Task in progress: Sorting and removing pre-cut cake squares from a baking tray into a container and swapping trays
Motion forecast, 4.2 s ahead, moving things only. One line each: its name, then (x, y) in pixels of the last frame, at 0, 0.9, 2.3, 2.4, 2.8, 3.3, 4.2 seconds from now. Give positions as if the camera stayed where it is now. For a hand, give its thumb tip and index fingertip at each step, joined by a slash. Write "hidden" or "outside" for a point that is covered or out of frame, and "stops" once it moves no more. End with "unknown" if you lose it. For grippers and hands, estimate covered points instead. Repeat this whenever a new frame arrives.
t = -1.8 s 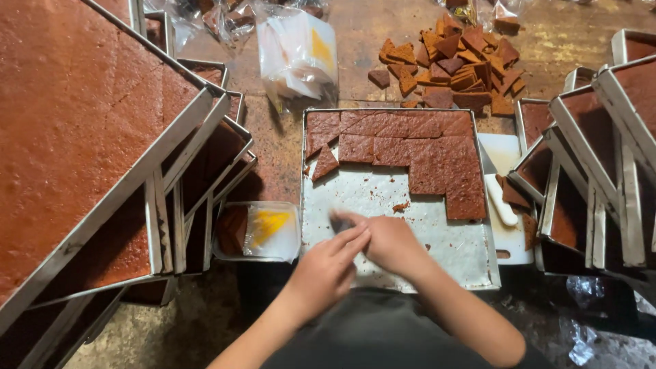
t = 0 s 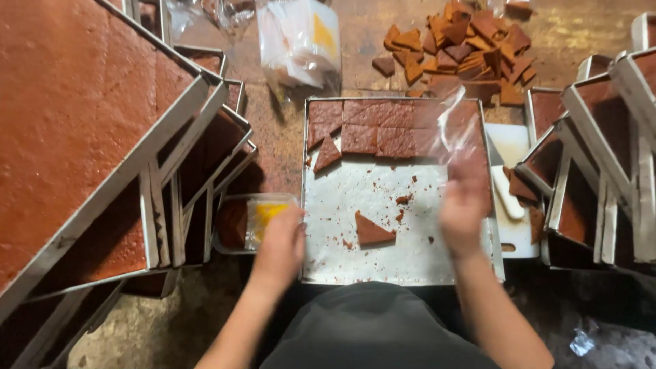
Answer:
triangular cake piece: (372, 232) (331, 212) hidden hidden hidden hidden hidden
triangular cake piece: hidden hidden (324, 223) (340, 228) (380, 251) hidden hidden
triangular cake piece: hidden hidden (381, 218) (381, 218) (381, 218) (377, 228) (358, 212)
left hand: (305, 235)/(312, 220) (357, 242)/(369, 213) (345, 249)/(354, 219) (359, 263)/(373, 233) (343, 257)/(358, 235) (304, 240)/(291, 231) (302, 225)/(291, 227)
right hand: (452, 195)/(464, 185) (361, 243)/(348, 221) (350, 252)/(339, 227) (359, 250)/(352, 226) (393, 235)/(388, 239) (379, 241)/(382, 203) (375, 217)/(373, 201)

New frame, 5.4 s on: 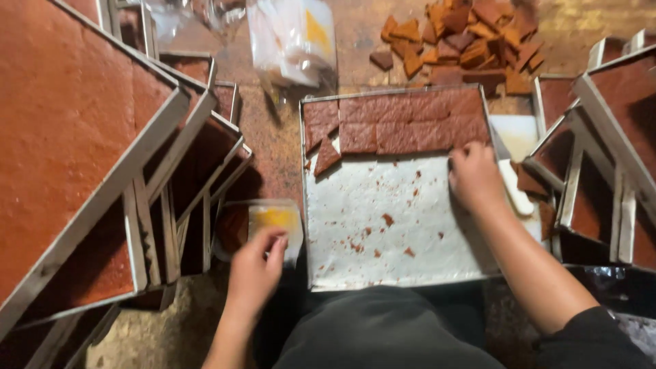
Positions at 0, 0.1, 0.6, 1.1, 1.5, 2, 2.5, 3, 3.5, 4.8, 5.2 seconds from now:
triangular cake piece: (461, 154) (466, 155) (401, 212) (359, 224) hidden hidden hidden hidden hidden hidden hidden
triangular cake piece: hidden hidden (374, 252) (374, 252) (360, 247) (322, 235) hidden hidden hidden hidden hidden
triangular cake piece: (358, 138) (358, 138) (358, 138) (358, 138) (358, 138) (358, 138) (358, 138) (359, 148) (376, 191) (354, 239) (369, 249)
clear plastic wrapper: (275, 225) (279, 231) (321, 262) (368, 228) hidden hidden hidden hidden hidden hidden hidden
left hand: (283, 245)/(286, 238) (284, 241)/(281, 243) (319, 247)/(312, 247) (339, 262)/(359, 238) (292, 247)/(289, 241) (325, 240)/(333, 208) (303, 256)/(299, 251) (295, 255)/(298, 248) (291, 245)/(294, 240) (287, 237)/(281, 237) (297, 238)/(300, 229)
right hand: (461, 171)/(460, 158) (468, 168)/(464, 151) (417, 222)/(413, 209) (388, 232)/(378, 222) (367, 261)/(368, 212) (350, 248)/(332, 232) (422, 268)/(428, 265) (378, 181)/(356, 162) (387, 194)/(391, 177) (355, 265)/(355, 232) (362, 259)/(374, 244)

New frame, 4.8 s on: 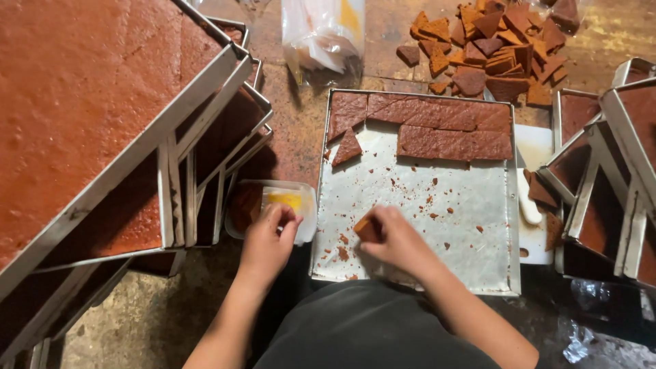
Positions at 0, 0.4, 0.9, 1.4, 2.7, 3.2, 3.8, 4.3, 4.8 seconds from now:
triangular cake piece: (367, 228) (381, 239) (373, 217) (468, 155) hidden hidden hidden hidden hidden
triangular cake piece: hidden hidden hidden hidden (392, 213) (358, 226) hidden hidden hidden
triangular cake piece: hidden hidden hidden hidden (412, 200) (412, 200) (401, 205) (417, 212) (424, 211)
clear plastic wrapper: (281, 203) (287, 203) (374, 223) (476, 166) hidden hidden hidden hidden hidden
clear plastic wrapper: hidden hidden hidden (379, 204) (378, 231) (366, 226) hidden hidden hidden
left hand: (299, 219)/(294, 218) (311, 220)/(315, 212) (383, 263)/(405, 237) (363, 253)/(362, 222) (353, 241)/(372, 209) (382, 271)/(399, 247) (307, 228)/(310, 223) (357, 224)/(350, 222) (346, 213)/(360, 201)
right hand: (364, 254)/(367, 222) (372, 249)/(384, 235) (392, 225)/(397, 214) (486, 196)/(481, 179) (409, 224)/(404, 211) (373, 251)/(358, 213) (400, 217)/(399, 188) (415, 221)/(413, 199) (431, 228)/(435, 207)

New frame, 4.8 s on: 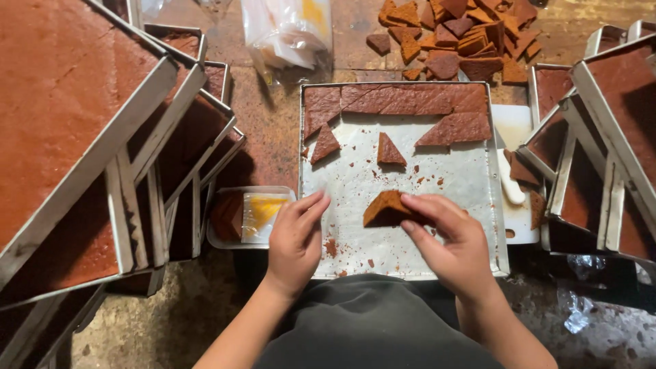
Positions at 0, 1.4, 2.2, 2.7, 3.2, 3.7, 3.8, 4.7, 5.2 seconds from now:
triangular cake piece: (388, 151) (342, 206) hidden hidden hidden hidden hidden hidden hidden
triangular cake piece: hidden hidden hidden (413, 184) (347, 219) hidden hidden hidden hidden
triangular cake piece: hidden hidden hidden (409, 234) (409, 234) (409, 234) (409, 234) (409, 234) (363, 203)
left hand: (319, 214)/(331, 201) (295, 227)/(303, 212) (302, 233)/(297, 232) (300, 228)/(302, 226) (336, 231)/(345, 196) (281, 243)/(281, 237) (279, 236)/(274, 235) (289, 244)/(285, 240) (287, 237)/(304, 221)
right hand: (405, 222)/(405, 201) (365, 214)/(353, 192) (430, 134)/(449, 124) (406, 199)/(409, 179) (356, 226)/(344, 206) (408, 232)/(395, 210) (381, 265)/(354, 244) (559, 129)/(553, 117) (374, 209)/(360, 195)

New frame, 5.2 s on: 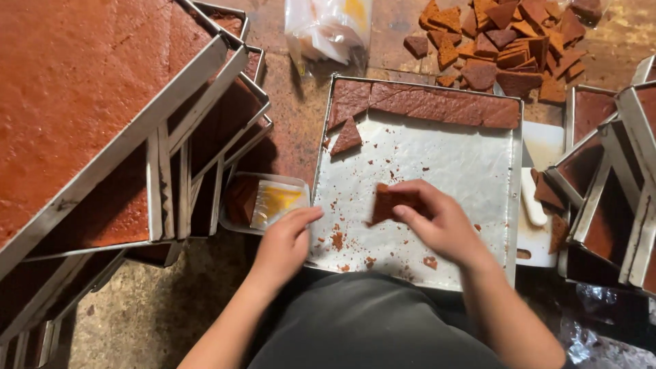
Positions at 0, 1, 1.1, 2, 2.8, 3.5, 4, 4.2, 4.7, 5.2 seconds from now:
triangular cake piece: hidden hidden hidden (387, 194) (357, 208) (379, 227) (522, 39) hidden hidden hidden
triangular cake piece: hidden hidden hidden hidden (405, 209) (405, 209) (405, 209) (411, 206) (399, 213) (371, 219)
clear plastic wrapper: hidden hidden hidden (277, 207) (365, 191) (370, 219) (525, 26) hidden hidden hidden
clear plastic wrapper: hidden hidden hidden hidden hidden hidden hidden (286, 209) (287, 208) (383, 229)
left hand: (305, 228)/(324, 214) (292, 230)/(291, 224) (301, 232)/(296, 222) (314, 227)/(320, 214) (359, 241)/(366, 218) (363, 226)/(376, 211) (313, 231)/(312, 222) (313, 231)/(309, 229) (327, 230)/(333, 220) (362, 266)/(384, 251)
right hand: (396, 212)/(385, 196) (326, 115)/(339, 90) (330, 109)/(342, 98) (402, 206)/(403, 191) (369, 253)/(367, 242) (374, 233)/(392, 231) (455, 197)/(450, 177) (400, 216)/(426, 215) (411, 226)/(407, 204) (401, 234)/(393, 216)

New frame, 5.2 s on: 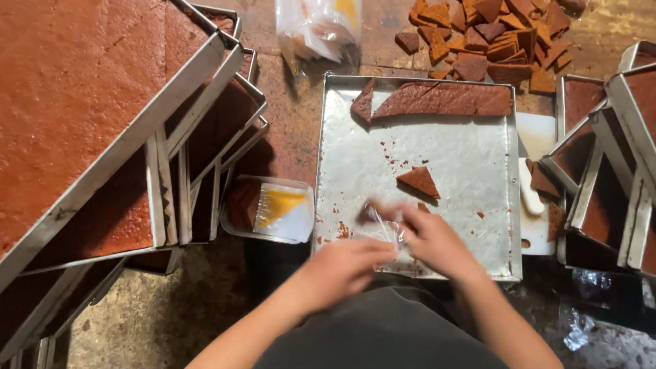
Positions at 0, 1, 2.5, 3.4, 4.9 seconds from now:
triangular cake piece: (422, 209) (353, 207) hidden hidden hidden
triangular cake piece: (363, 103) (363, 103) (363, 102) (378, 170) (378, 170)
triangular cake piece: hidden hidden hidden (399, 194) (322, 214)
left hand: (365, 261)/(387, 245) (364, 241)/(387, 210) (310, 228)/(311, 218) (313, 222)/(322, 207) (315, 227)/(326, 191)
right hand: (402, 227)/(394, 210) (371, 234)/(363, 224) (385, 117)/(377, 114) (416, 177)/(418, 157) (348, 232)/(326, 210)

